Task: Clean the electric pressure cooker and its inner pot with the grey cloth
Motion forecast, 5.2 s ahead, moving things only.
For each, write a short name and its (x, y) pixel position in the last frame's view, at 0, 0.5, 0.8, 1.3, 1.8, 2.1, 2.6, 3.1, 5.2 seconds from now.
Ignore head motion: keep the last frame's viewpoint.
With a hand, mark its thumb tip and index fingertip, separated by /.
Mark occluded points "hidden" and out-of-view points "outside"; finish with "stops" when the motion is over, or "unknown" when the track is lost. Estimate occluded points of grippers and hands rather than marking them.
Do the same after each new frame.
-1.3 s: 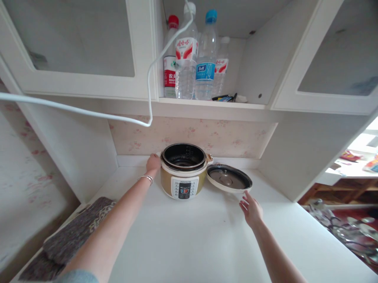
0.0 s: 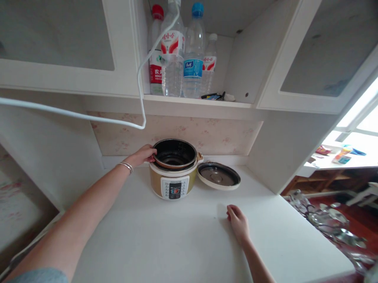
gold inner pot with black interior: (175, 156) (171, 142) (147, 136) (111, 162) (93, 175) (97, 189) (103, 206) (112, 204) (116, 201)
grey patterned cloth: (43, 253) (43, 253) (43, 253) (43, 253) outside outside (153, 252) (150, 182) (72, 218)
left hand: (158, 155)/(158, 152) (151, 139)/(148, 137) (125, 140)/(119, 139) (80, 169)/(70, 168) (63, 187)/(51, 189) (71, 199)/(60, 199) (80, 212)/(70, 213) (86, 213)/(79, 210) (83, 202)/(92, 197)
right hand: (228, 207)/(227, 208) (228, 206)/(227, 207) (223, 207)/(223, 208) outside/(65, 274) outside outside (169, 250)/(163, 229) (157, 176)/(162, 169) (105, 217)/(99, 216)

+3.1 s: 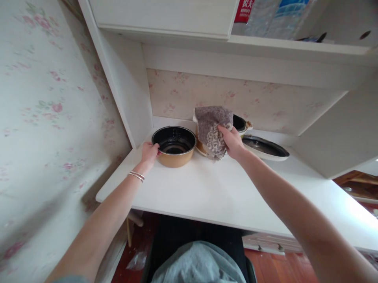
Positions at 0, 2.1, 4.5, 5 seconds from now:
grey patterned cloth: (213, 130) (165, 146) stops
left hand: (159, 147)/(155, 144) (155, 140)/(158, 139) (158, 138)/(160, 138) (157, 138)/(159, 136)
right hand: (219, 127)/(220, 124) (170, 153)/(166, 152) (163, 146)/(164, 145) (167, 149)/(167, 147)

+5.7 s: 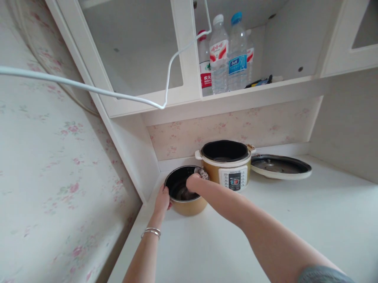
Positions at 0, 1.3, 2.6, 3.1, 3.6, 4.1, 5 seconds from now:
grey patterned cloth: (200, 175) (212, 191) stops
left hand: (167, 188)/(169, 186) (167, 196)/(169, 191) (186, 198)/(189, 188) (180, 193)/(180, 192) (172, 193)/(174, 185) (184, 200)/(185, 194) (190, 200)/(188, 192)
right hand: (187, 193)/(186, 191) (208, 197)/(210, 183) (205, 200)/(207, 185) stops

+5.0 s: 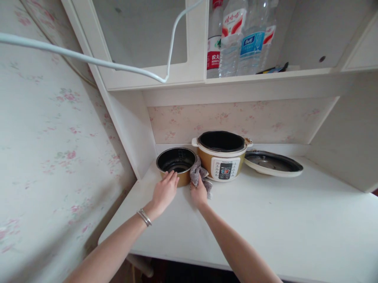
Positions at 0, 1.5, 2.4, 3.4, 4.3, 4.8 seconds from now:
gold inner pot with black interior: (177, 167) (174, 166) (175, 162) (184, 159) stops
grey patterned cloth: (200, 176) (198, 176) (199, 177) (190, 187) (209, 124) (220, 130)
left hand: (178, 180)/(179, 173) (158, 167)/(158, 163) (187, 168)/(189, 161) (183, 175)/(181, 169) (213, 117)/(208, 116) unknown
right hand: (193, 183)/(198, 172) (193, 189)/(195, 173) (193, 186)/(197, 173) (188, 183)/(187, 175) (261, 185)/(255, 187) (273, 193)/(267, 194)

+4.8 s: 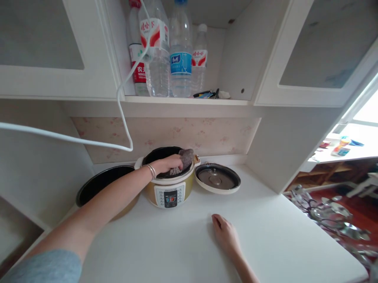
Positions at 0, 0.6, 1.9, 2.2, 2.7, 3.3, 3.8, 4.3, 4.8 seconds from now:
grey patterned cloth: (161, 155) (177, 158) hidden (173, 167) (177, 157) (162, 167) (183, 161) (183, 159) (157, 165)

